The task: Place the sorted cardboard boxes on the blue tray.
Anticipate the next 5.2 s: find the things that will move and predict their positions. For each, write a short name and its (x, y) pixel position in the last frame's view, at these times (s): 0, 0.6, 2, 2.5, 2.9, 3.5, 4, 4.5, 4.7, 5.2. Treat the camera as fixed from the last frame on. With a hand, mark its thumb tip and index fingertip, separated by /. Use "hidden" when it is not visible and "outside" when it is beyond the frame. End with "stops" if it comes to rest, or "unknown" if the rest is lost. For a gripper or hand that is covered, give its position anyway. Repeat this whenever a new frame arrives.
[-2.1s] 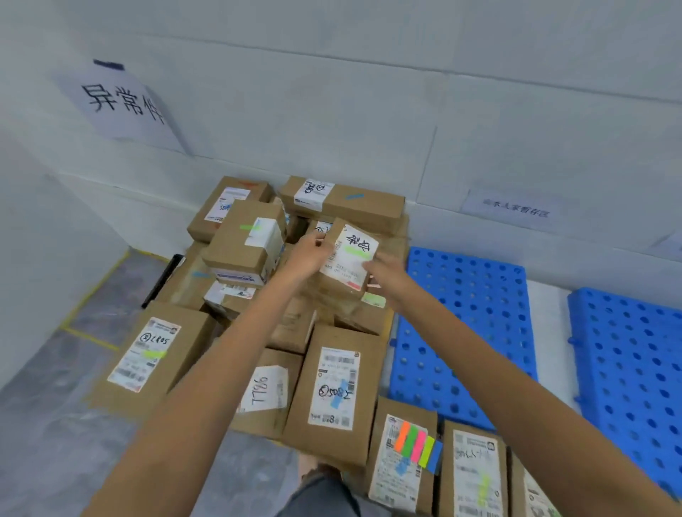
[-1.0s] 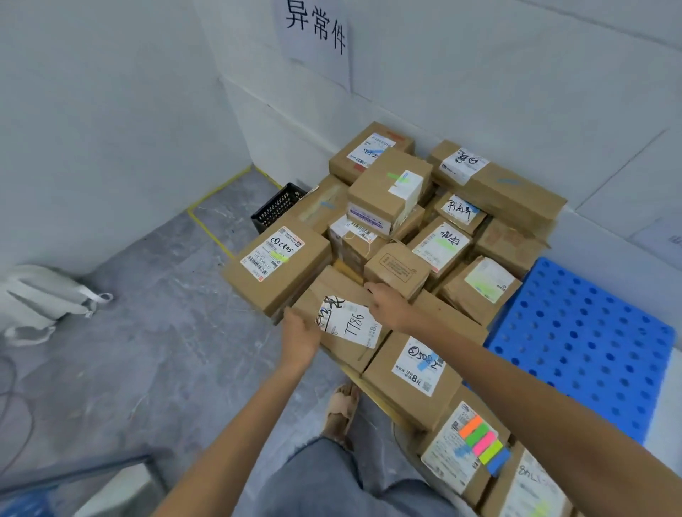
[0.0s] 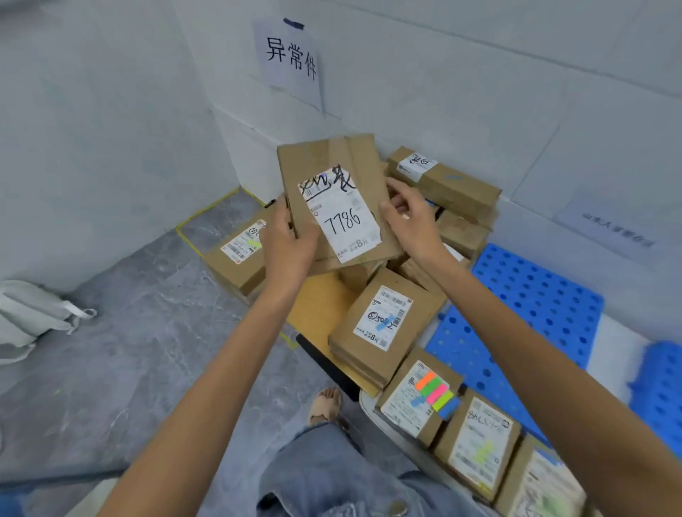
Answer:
cardboard box marked 7786: (339, 205) (530, 412) (552, 479) (552, 479) (552, 479) (552, 479) (552, 479) (533, 445) (554, 386) (291, 280)
pack of colored sticky tabs: (437, 393) (437, 393) (554, 385) (570, 395) (565, 411) (532, 381) (433, 379) (425, 381) stops
left hand: (311, 220)/(311, 194) (484, 367)/(490, 356) (547, 373)/(540, 362) (569, 404)/(560, 390) (573, 394)/(569, 398) (515, 370)/(513, 372) (425, 387)/(434, 383) (492, 410)/(490, 377) (506, 354)/(508, 315) (279, 255)/(279, 243)
right hand: (384, 201)/(385, 178) (584, 397)/(585, 394) (589, 395)/(588, 373) (585, 406)/(593, 386) (564, 400)/(570, 402) (551, 412)/(548, 413) (532, 438)/(533, 430) (564, 451)/(575, 419) (591, 390)/(604, 356) (314, 274)/(329, 253)

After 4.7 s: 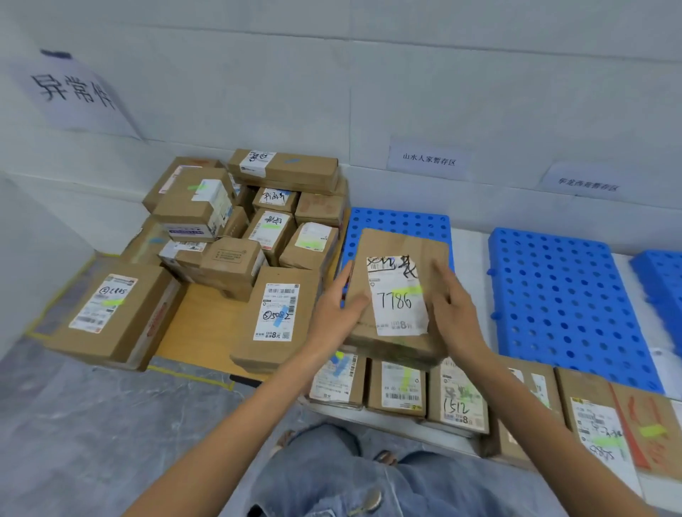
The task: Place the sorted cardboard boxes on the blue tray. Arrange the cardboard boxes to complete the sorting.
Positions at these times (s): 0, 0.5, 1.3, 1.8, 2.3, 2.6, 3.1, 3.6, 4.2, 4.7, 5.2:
cardboard box marked 7786: (397, 295) (156, 320) (178, 316) (187, 322) stops
pack of colored sticky tabs: (339, 360) (339, 360) (339, 346) (365, 327) (483, 315) (475, 328) stops
small cardboard box with diagonal blue tab: (338, 378) (338, 378) (338, 378) (338, 378) (338, 378) (338, 364) (345, 364) (367, 266) (378, 216) (374, 205) (374, 207)
left hand: (366, 290)/(357, 257) (128, 300)/(126, 288) (219, 279)/(230, 263) (327, 271)/(339, 262) (371, 295)/(381, 287) (335, 343)/(339, 326) (330, 353)/(337, 338) (351, 270)/(358, 249) (374, 225)/(371, 206) (364, 210)/(359, 191) (392, 355)/(378, 338)
right hand: (435, 287)/(435, 256) (174, 302)/(187, 274) (338, 318)/(348, 308) (363, 319)/(367, 317) (486, 317)/(478, 318) (410, 347)/(401, 343) (359, 357)/(352, 354) (396, 265)/(383, 259) (387, 237)/(388, 215) (399, 215)/(394, 194) (436, 361)/(422, 356)

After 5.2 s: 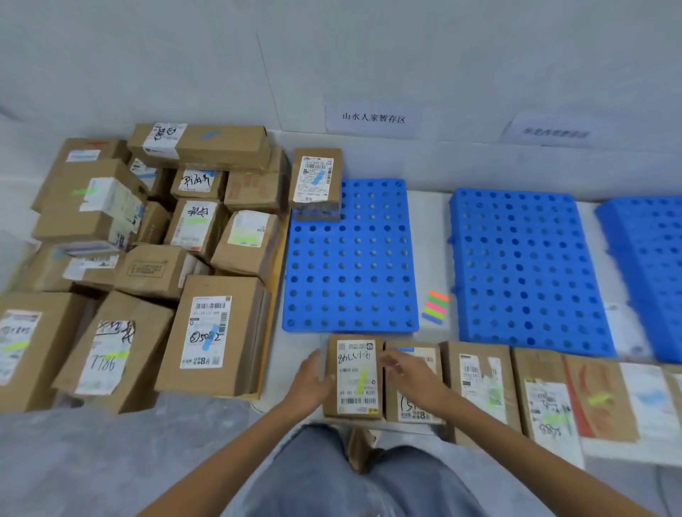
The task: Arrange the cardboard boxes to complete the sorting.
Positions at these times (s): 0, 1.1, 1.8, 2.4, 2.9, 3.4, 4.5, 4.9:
small cardboard box with handwriting and yellow tab: (355, 376) (443, 259) (493, 198) stops
small cardboard box marked 1512: (416, 384) (416, 384) (416, 384) (416, 384) (407, 366) (506, 301) (660, 222) (670, 209)
left hand: (342, 367)/(329, 344) (429, 275)/(421, 238) (475, 215)/(479, 190) (394, 343)/(393, 327) (398, 386)/(388, 352) (499, 327)/(502, 291) outside/(676, 210) outside/(680, 205)
right hand: (389, 366)/(376, 359) (478, 296)/(466, 266) (524, 220)/(519, 198) (485, 370)/(468, 362) (444, 394)/(425, 375) (553, 340)/(545, 316) outside outside

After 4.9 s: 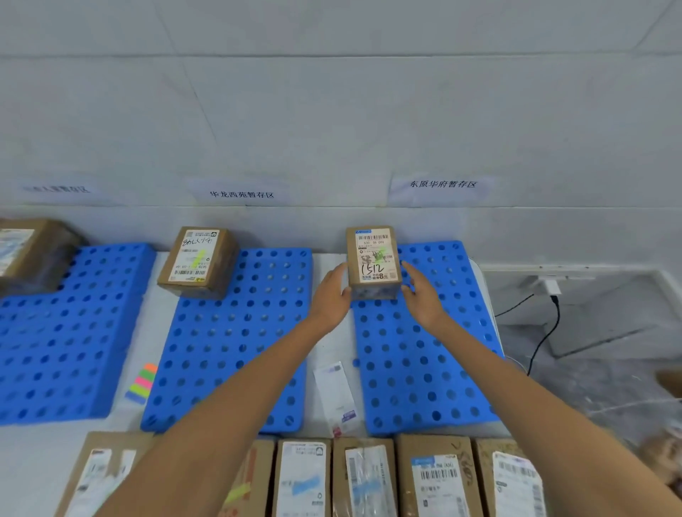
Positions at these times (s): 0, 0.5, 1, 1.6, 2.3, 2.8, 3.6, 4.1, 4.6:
cardboard box with torn label and green tab: (103, 474) (103, 474) (103, 474) (103, 474) (104, 501) (87, 511) (318, 293) (445, 277) (422, 261)
left hand: (346, 286)/(346, 261) (364, 382)/(365, 356) (364, 391)/(360, 361) (205, 378)/(222, 365) outside/(62, 507) outside (274, 315)/(265, 291) (437, 296)/(435, 269) (367, 282)/(368, 252)
right hand: (404, 286)/(403, 263) (488, 379)/(492, 356) (492, 400)/(493, 373) (340, 404)/(329, 393) outside/(107, 513) outside/(94, 504) (350, 325)/(336, 295) (476, 294)/(460, 269) (439, 289)/(439, 256)

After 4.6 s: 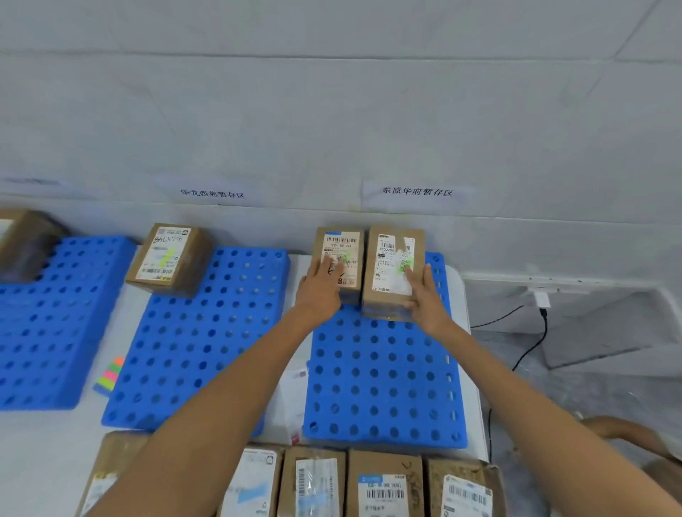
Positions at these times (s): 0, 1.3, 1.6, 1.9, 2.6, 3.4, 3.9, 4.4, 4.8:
long cardboard box marked 8875: (112, 469) (85, 507) (46, 431) (177, 342) (470, 311) (448, 283) stops
red-printed cardboard box with yellow tab: (181, 494) (181, 494) (181, 494) (181, 494) (181, 494) (181, 494) (181, 494) (161, 507) (133, 423)
left hand: (333, 290)/(337, 258) outside/(59, 498) outside (127, 395)/(121, 334) (458, 320)/(465, 303) (372, 303)/(380, 278) (152, 469)/(161, 438) outside/(126, 505) (75, 456)/(86, 414)
right hand: (407, 301)/(410, 267) outside/(72, 512) (31, 481)/(18, 448) (176, 414)/(162, 367) (503, 338)/(488, 304) (465, 314)/(465, 281) (246, 484)/(246, 470) outside (141, 469)/(136, 431)

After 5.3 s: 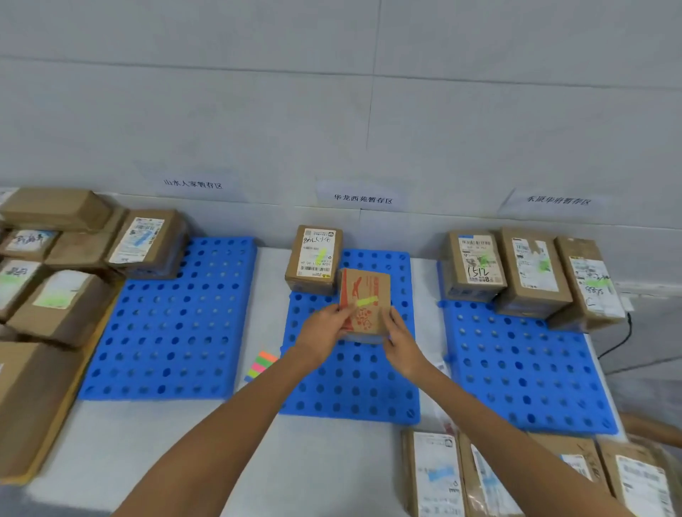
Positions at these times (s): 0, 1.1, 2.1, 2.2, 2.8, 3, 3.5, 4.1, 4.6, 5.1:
red-printed cardboard box with yellow tab: (364, 304) (359, 257) stops
small box with large white label and blue tab: (435, 473) (435, 473) (407, 435) (389, 410) (226, 274) (210, 260) (195, 246) (184, 237) (192, 246) (192, 246)
left hand: (341, 326)/(354, 300) (377, 341)/(381, 318) (407, 465)/(394, 425) (383, 435)/(370, 400) (201, 276)/(195, 256) (191, 267)/(186, 251) (153, 250)/(147, 236) (177, 269)/(179, 251) (368, 396)/(378, 384) (477, 506)/(477, 484)
right hand: (388, 337)/(384, 305) (405, 325)/(408, 301) (440, 473)/(433, 436) (409, 448)/(406, 413) (218, 290)/(224, 266) (206, 275)/(205, 248) (191, 254)/(187, 231) (228, 268)/(224, 258) (487, 376)/(470, 370) (511, 511)/(506, 484)

